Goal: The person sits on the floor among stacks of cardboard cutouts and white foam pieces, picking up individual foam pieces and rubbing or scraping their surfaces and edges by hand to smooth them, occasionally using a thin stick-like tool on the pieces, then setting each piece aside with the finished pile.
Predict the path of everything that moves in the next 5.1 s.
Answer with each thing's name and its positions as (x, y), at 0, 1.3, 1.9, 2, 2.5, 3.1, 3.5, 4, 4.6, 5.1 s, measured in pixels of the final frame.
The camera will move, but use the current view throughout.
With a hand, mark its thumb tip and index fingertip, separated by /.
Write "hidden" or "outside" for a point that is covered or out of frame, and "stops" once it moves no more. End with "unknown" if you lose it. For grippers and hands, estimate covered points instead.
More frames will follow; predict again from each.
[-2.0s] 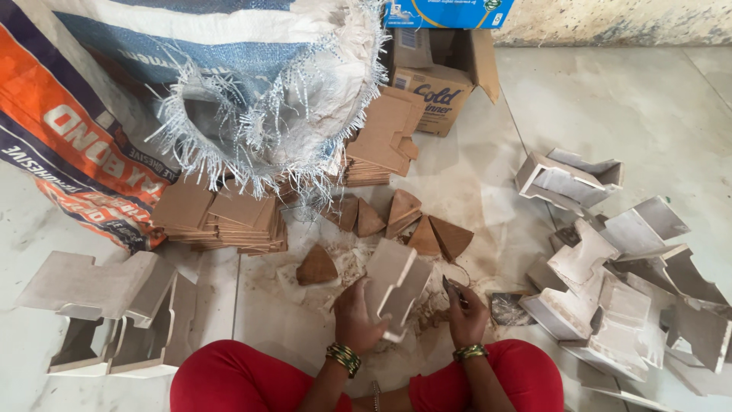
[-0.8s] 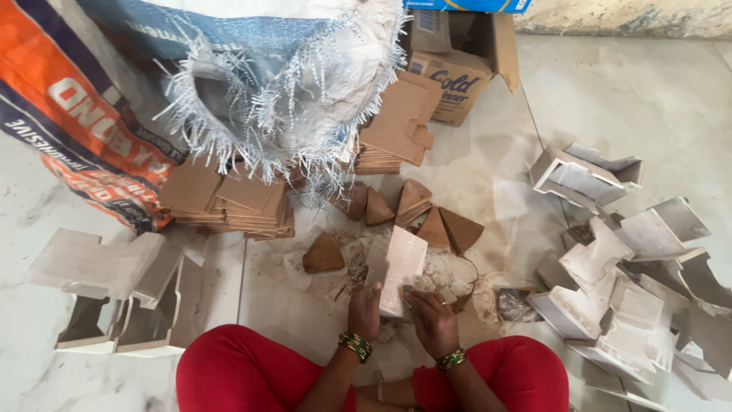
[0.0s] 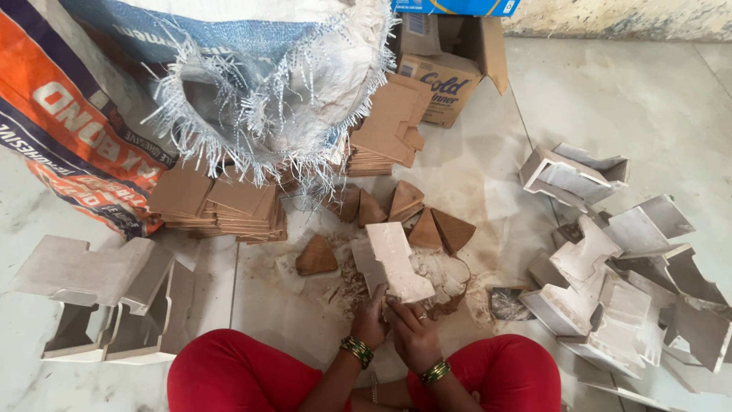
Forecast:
small dark sandpaper piece: (391, 301) (397, 300) (424, 289) (419, 295) (404, 300) (428, 303) (419, 298) (434, 297) (392, 304) (437, 289)
left hand: (396, 304)/(392, 273) (398, 310)/(394, 274) (397, 306)/(396, 276) (395, 308)/(393, 273) (399, 308)/(393, 276) (401, 309)/(401, 298) (399, 311)/(395, 306) (399, 308)/(396, 297) (395, 312)/(392, 309) (394, 294)/(388, 282)
right hand: (397, 318)/(385, 302) (408, 312)/(394, 299) (420, 297)/(413, 285) (419, 304)/(408, 286) (414, 311)/(402, 299) (429, 303)/(417, 289) (424, 310)/(411, 294) (426, 299)/(417, 288) (406, 306)/(393, 294) (439, 285)/(440, 276)

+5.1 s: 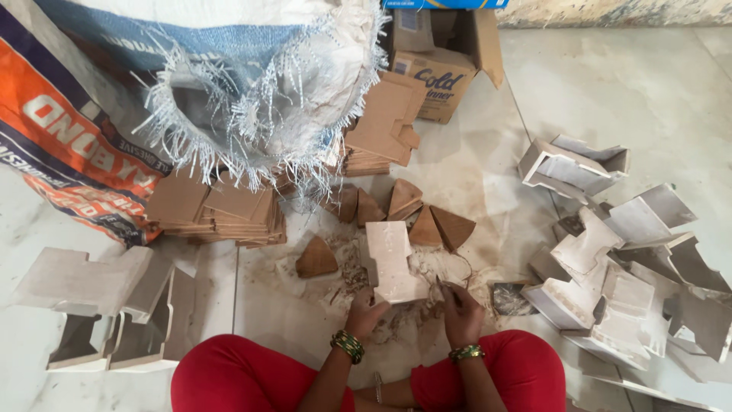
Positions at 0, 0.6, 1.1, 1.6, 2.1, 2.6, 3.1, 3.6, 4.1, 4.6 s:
white notched box-shaped piece: (393, 263) (403, 293) (405, 304) (402, 306) (404, 304) (413, 300) (402, 305) (402, 303) (410, 300) (401, 298)
small dark sandpaper piece: (439, 286) (444, 284) (395, 307) (414, 287) (405, 293) (396, 305) (415, 291) (405, 287) (384, 311) (385, 312)
left hand: (396, 292)/(390, 280) (375, 264)/(365, 293) (366, 270)/(366, 298) (369, 274)/(372, 294) (380, 280)/(378, 290) (381, 280)/(379, 298) (375, 281)/(376, 299) (372, 280)/(378, 296) (370, 277)/(374, 300) (351, 268)/(356, 296)
right hand: (441, 282)/(442, 273) (447, 278)/(449, 275) (399, 308)/(398, 303) (416, 303)/(402, 280) (407, 309)/(395, 285) (412, 307)/(396, 287) (408, 295)/(404, 278) (400, 304)/(393, 278) (396, 316)/(381, 298) (391, 313)/(378, 295)

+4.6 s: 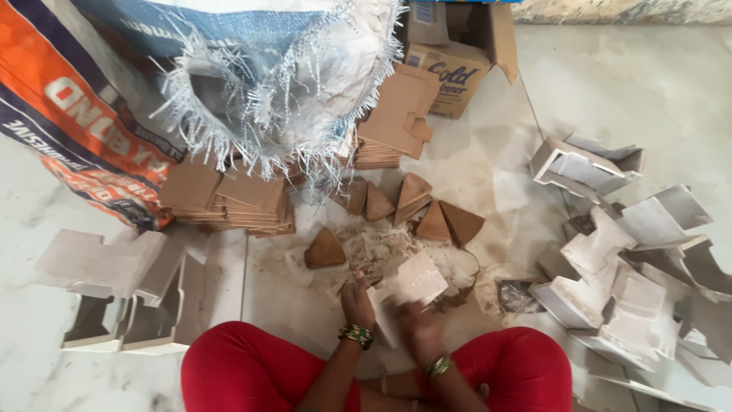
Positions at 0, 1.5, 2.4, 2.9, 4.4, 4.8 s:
white notched box-shaped piece: (407, 292) (402, 286) (400, 282) stops
small dark sandpaper piece: (391, 306) (405, 314) (393, 318) (394, 300) (389, 294) (423, 303)
right hand: (397, 306)/(385, 288) (412, 333)/(393, 321) (400, 322)/(379, 306) (402, 312)/(383, 295) (396, 305)/(381, 292) (427, 311)/(417, 298)

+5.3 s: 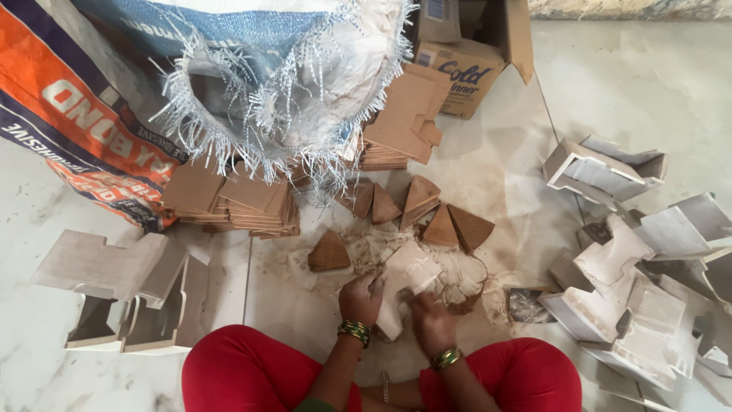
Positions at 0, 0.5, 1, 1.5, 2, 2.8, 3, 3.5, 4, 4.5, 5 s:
white notched box-shaped piece: (404, 283) (407, 280) (404, 282) (405, 281) (404, 285) (404, 285) (405, 285) (404, 286) (404, 283) (403, 289) (399, 299)
small dark sandpaper piece: (406, 294) (418, 292) (428, 290) (412, 300) (414, 294) (426, 286) (418, 296) (442, 268) (413, 291) (433, 267) (416, 282)
left hand: (385, 272)/(382, 265) (388, 271)/(381, 269) (388, 271)/(380, 267) (388, 271)/(381, 266) (389, 274)/(382, 274) (389, 277)/(379, 283) (389, 277)/(379, 282) (392, 276)/(384, 274) (390, 273)/(382, 272) (391, 273)/(379, 283) (393, 275)/(383, 281)
right hand: (409, 305)/(397, 292) (422, 296)/(410, 279) (420, 299)/(406, 284) (419, 305)/(402, 290) (421, 296)/(408, 286) (429, 290)/(423, 275) (429, 292)/(417, 276) (434, 280)/(429, 264) (424, 287)/(414, 273) (425, 280)/(419, 262) (424, 289)/(409, 271)

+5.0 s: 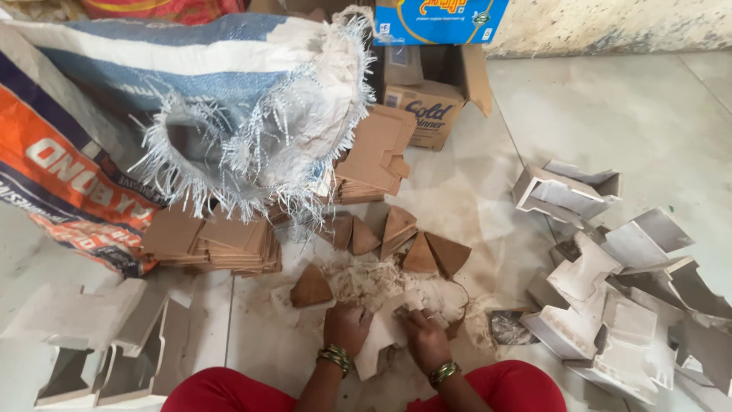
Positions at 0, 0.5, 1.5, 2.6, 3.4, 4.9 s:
white notched box-shaped piece: (385, 330) (391, 331) (395, 325) (402, 325) stops
small dark sandpaper piece: (401, 311) (407, 295) (415, 283) (426, 298) (449, 321) (433, 298)
right hand: (410, 318)/(394, 300) (404, 306)/(398, 290) (407, 295)/(397, 278) (433, 307)/(418, 291) (448, 322)/(440, 309) (436, 302)/(425, 286)

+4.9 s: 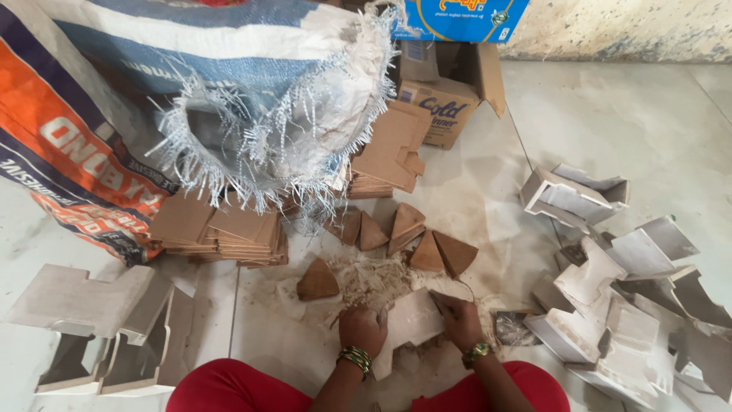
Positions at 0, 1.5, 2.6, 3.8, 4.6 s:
white notched box-shaped piece: (408, 323) (410, 315) (409, 312) stops
small dark sandpaper piece: (436, 296) (435, 303) (433, 297) (453, 312) (437, 313)
right hand: (439, 300)/(428, 284) (437, 316)/(424, 291) (432, 314)/(421, 283) (450, 313)/(451, 296) (431, 318)/(429, 316)

